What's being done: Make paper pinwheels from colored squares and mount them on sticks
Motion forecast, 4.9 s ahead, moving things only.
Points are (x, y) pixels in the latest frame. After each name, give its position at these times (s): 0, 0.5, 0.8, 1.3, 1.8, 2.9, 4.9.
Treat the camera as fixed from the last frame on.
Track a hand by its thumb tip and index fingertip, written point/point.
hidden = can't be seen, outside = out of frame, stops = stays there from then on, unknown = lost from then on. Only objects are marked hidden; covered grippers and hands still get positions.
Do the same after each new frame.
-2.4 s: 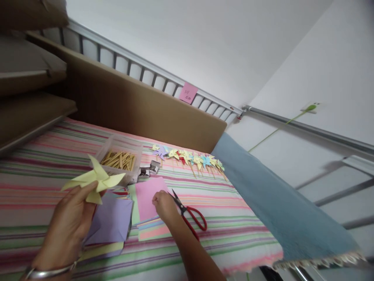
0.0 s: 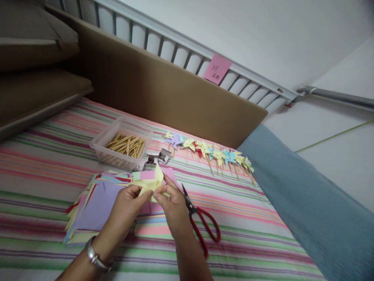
yellow paper pinwheel: (153, 187) (154, 186) (156, 187) (157, 187) (156, 188) (153, 190) (94, 186)
left hand: (153, 191)/(150, 198) (157, 189)/(157, 194) (159, 193)/(156, 197) (158, 195)/(154, 195) (159, 194)/(158, 190) (157, 197)/(157, 196) (92, 186)/(102, 186)
right hand: (156, 195)/(154, 194) (157, 193)/(157, 194) (158, 193)/(159, 193) (159, 194)/(161, 195) (158, 194)/(161, 194) (157, 196)/(159, 197) (117, 148)/(111, 149)

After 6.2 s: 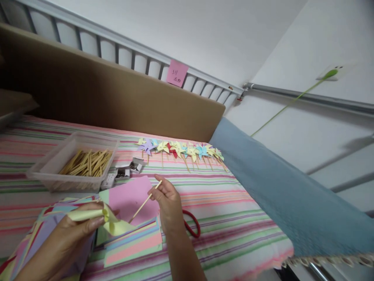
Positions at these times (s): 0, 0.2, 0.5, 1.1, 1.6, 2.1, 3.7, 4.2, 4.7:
yellow paper pinwheel: (108, 218) (108, 227) (103, 235) (107, 229) (103, 230) (101, 233) (105, 225) (110, 223) (92, 203)
thin wooden stick: (146, 201) (141, 206) (131, 215) (114, 212) (110, 214) (112, 215) hidden hidden (119, 213)
left hand: (108, 215)/(111, 213) (107, 224)/(109, 222) (105, 231)/(107, 227) (114, 223)/(117, 224) (109, 223)/(113, 224) (106, 225)/(112, 221) (101, 222)/(105, 220) unknown
right hand: (152, 189)/(155, 176) (147, 193)/(152, 184) (135, 198)/(138, 199) (119, 212)/(118, 212) (115, 218)/(118, 215) (117, 215)/(117, 216) (108, 217)/(110, 217) (106, 216)/(109, 211) (121, 217)/(118, 214)

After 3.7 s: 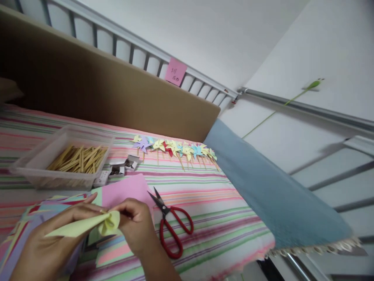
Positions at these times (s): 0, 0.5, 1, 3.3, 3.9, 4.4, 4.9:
yellow paper pinwheel: (102, 223) (106, 221) (86, 200) (138, 149) stops
thin wooden stick: hidden hidden (114, 211) (140, 164) stops
purple paper square: (23, 246) (23, 246) (23, 246) (23, 246) (23, 246) (24, 259) (33, 255)
right hand: (104, 215)/(106, 215) (102, 214)/(104, 209) (116, 216)/(112, 212) (143, 166)/(146, 164) (95, 226)/(89, 223) (87, 236)/(84, 225) (89, 235)/(85, 224)

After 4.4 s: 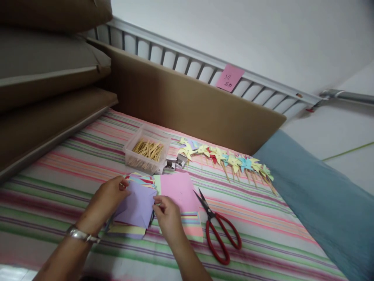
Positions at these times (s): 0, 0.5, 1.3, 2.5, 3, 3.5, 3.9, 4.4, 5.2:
purple paper square: (136, 204) (137, 204) (156, 193) (149, 177) (147, 188) (106, 234) outside outside outside
red-handled scissors: (214, 220) (214, 220) (214, 220) (212, 219) (211, 219) (231, 262) outside hidden hidden
right hand: (155, 206)/(152, 197) (156, 206)/(153, 198) (171, 192)/(169, 185) (209, 226)/(210, 213) (214, 225)/(213, 214) (239, 263)/(226, 252) unknown

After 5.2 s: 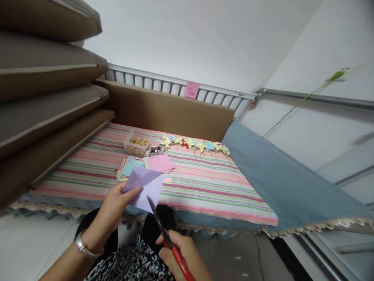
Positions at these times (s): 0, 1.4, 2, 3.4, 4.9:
purple paper square: (143, 188) (143, 191) (146, 220) (137, 207) (152, 234)
red-handled scissors: (167, 240) (170, 246) (168, 210) (168, 269) (178, 227)
left hand: (143, 187)/(142, 187) (144, 191)/(144, 187) (145, 216)/(148, 206) (138, 206)/(140, 202) (153, 233)/(156, 229)
right hand: (155, 251)/(156, 248) (168, 266)/(161, 251) (161, 213)/(161, 192) (163, 277)/(161, 267) (170, 227)/(168, 204)

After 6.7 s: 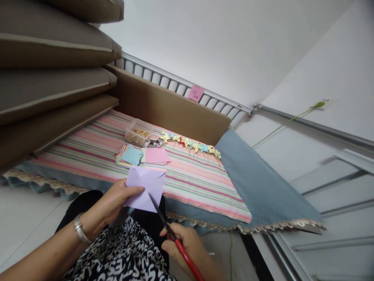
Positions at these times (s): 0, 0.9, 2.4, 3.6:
purple paper square: (145, 188) (147, 197) (145, 186) (150, 190)
red-handled scissors: (172, 234) (191, 219) (174, 231) (178, 233)
left hand: (147, 188)/(147, 187) (148, 196)/(149, 195) (148, 187)/(149, 186) (153, 190)/(155, 187)
right hand: (162, 244)/(161, 240) (182, 223)/(179, 204) (168, 242)/(165, 238) (170, 245)/(168, 240)

